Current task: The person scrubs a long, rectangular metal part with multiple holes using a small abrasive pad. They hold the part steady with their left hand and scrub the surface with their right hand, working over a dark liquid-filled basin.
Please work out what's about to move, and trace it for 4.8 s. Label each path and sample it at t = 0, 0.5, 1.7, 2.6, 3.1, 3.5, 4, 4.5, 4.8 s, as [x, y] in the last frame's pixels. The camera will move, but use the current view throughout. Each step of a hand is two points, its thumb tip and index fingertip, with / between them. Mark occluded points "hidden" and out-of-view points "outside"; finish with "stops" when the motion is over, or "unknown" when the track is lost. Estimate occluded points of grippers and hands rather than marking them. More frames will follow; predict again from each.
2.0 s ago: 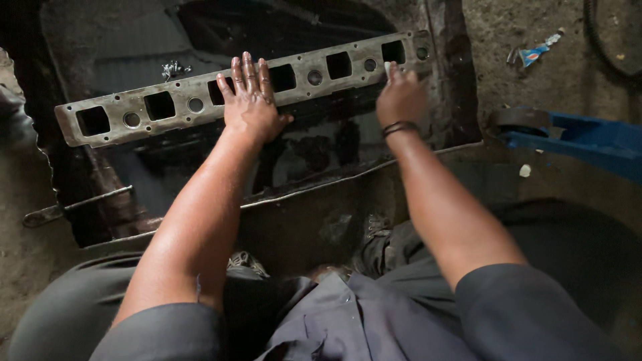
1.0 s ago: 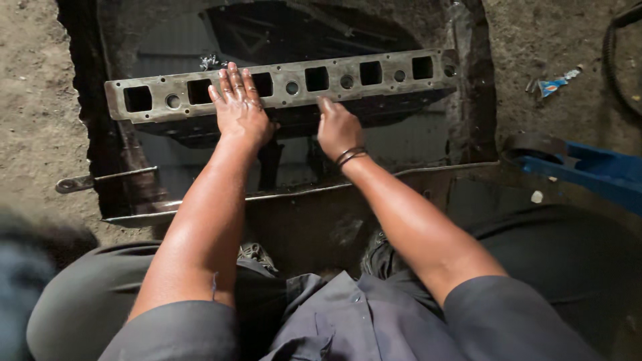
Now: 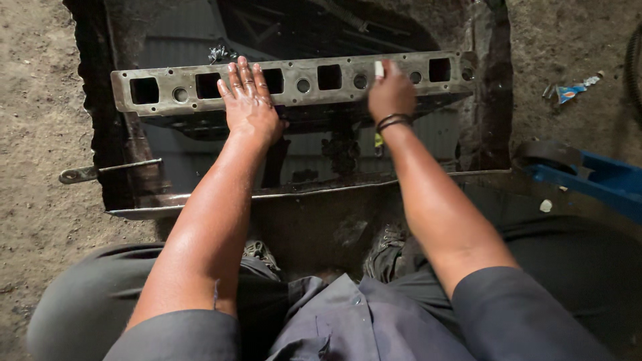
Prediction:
knife with yellow and black handle: [379, 118] [365, 120] [351, 136] [321, 142] [288, 141] [297, 126] [312, 111] [304, 112] [302, 115]
left hand: [279, 113]/[253, 60] [284, 120]/[253, 62] [283, 121]/[252, 62] [235, 125]/[193, 72] [237, 133]/[196, 76] [235, 132]/[196, 78] [241, 135]/[196, 79] [243, 136]/[196, 79] unknown
right hand: [377, 76]/[380, 61] [361, 78]/[362, 65] [351, 97]/[355, 86] [321, 105]/[323, 96] [277, 102]/[279, 90] [276, 99]/[274, 92] [284, 98]/[280, 92] [278, 96]/[276, 93] [277, 97]/[274, 93]

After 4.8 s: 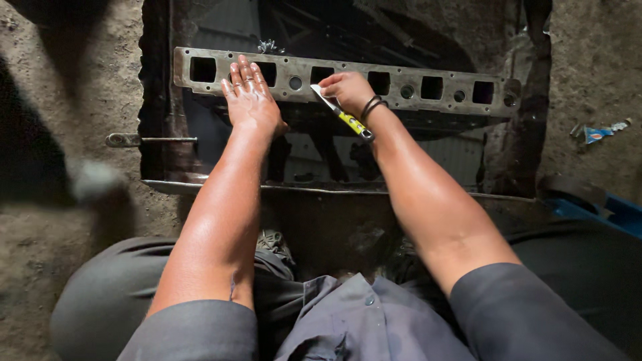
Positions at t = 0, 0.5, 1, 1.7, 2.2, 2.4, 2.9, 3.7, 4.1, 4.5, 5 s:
knife with yellow and black handle: [342, 113] [341, 111] [342, 113] [340, 122] [340, 127] [350, 120] [362, 114] [355, 120] stops
right hand: [322, 91]/[318, 87] [321, 92]/[319, 89] [321, 94]/[319, 89] [322, 99]/[314, 88] [320, 100]/[315, 89] [337, 87]/[333, 78] [354, 84]/[353, 79] [348, 89]/[349, 83] stops

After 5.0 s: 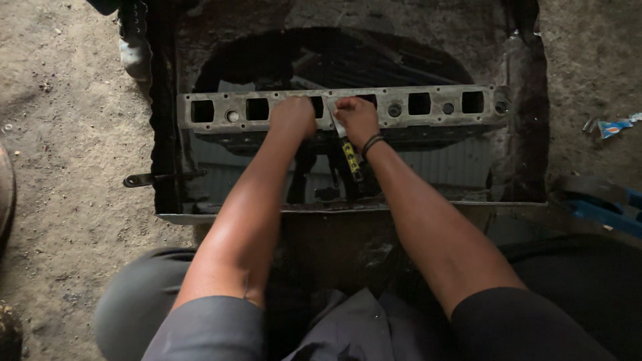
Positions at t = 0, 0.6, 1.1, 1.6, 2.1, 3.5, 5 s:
small gray abrasive pad: hidden [248, 80] [276, 83] [224, 97] [224, 97] [233, 96] [239, 91]
dark wet rag: [360, 178] [360, 178] [360, 178] [360, 178] [360, 178] [360, 178] [287, 117]
left hand: [307, 123]/[303, 113] [266, 96]/[267, 91] [280, 102]/[274, 77] [277, 110]/[240, 86] [262, 115]/[224, 90] [278, 118]/[241, 87] [277, 100]/[257, 80]
right hand: [335, 112]/[335, 107] [336, 112]/[337, 106] [335, 111]/[335, 105] [334, 112]/[336, 105] [334, 111]/[335, 105] [268, 196]/[265, 191] [309, 120]/[301, 101]

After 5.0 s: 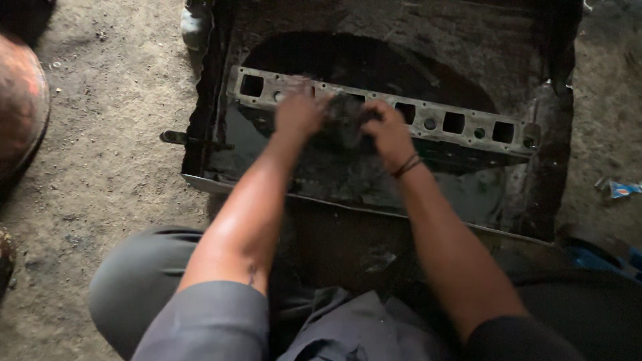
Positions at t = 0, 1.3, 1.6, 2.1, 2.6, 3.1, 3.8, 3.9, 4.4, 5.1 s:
small gray abrasive pad: [299, 86] [248, 68] [330, 83] [338, 88] [231, 73] [218, 66] [222, 92] [221, 87] [250, 65] [258, 79]
dark wet rag: [349, 116] hidden hidden hidden [323, 188] stops
left hand: [332, 102]/[317, 81] [262, 79]/[250, 59] [335, 100]/[339, 85] [337, 99]/[341, 86] [231, 78]/[225, 63] [228, 74]/[214, 62] [236, 104]/[215, 95] [235, 95]/[217, 83] [264, 81]/[259, 61] [272, 96]/[264, 86]
right hand: [362, 125]/[359, 107] [366, 103]/[380, 110] [370, 105]/[380, 106] [378, 111]/[381, 107] stops

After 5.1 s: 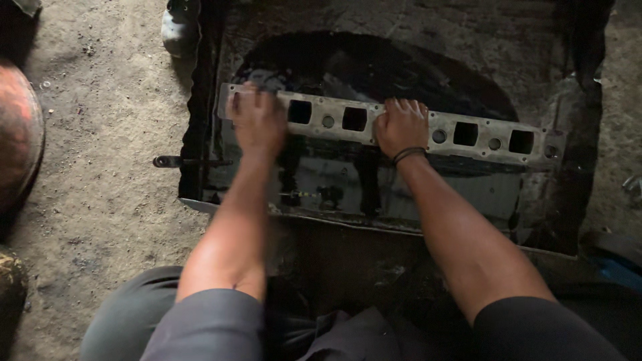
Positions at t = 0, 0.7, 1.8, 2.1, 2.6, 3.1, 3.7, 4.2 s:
small gray abrasive pad: [261, 90] [331, 112] [359, 111] [365, 106] [368, 105] [372, 110] [420, 123] [366, 120]
left hand: [275, 106]/[268, 97] [344, 131]/[341, 122] [362, 128]/[368, 116] [370, 126]/[375, 111] [369, 126]/[374, 105] [373, 118]/[373, 98] [377, 129]/[364, 80] [348, 135]/[341, 89]
right hand: [385, 114]/[389, 105] [382, 115]/[387, 109] [383, 113]/[389, 111] [383, 113]/[388, 109] [381, 111]/[385, 104] [362, 140]/[381, 102] [422, 133]/[431, 108] [363, 132]/[363, 123]

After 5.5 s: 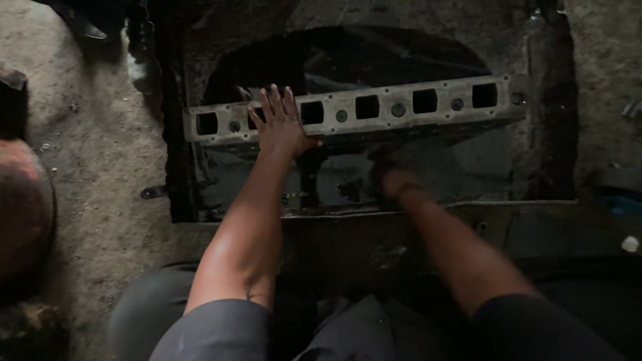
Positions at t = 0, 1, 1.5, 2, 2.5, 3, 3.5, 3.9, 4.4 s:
dark wet rag: [381, 168] [380, 142] [378, 95] [384, 96] [366, 104] [387, 97] [388, 101] [393, 98] [396, 99]
right hand: [379, 182]/[383, 177] [358, 133]/[372, 137] [354, 107]/[367, 96] [369, 120]/[361, 102] [386, 120]/[376, 105] [381, 132]/[381, 127] [401, 134]/[380, 114] [396, 126]/[392, 114] [384, 130]/[379, 110]

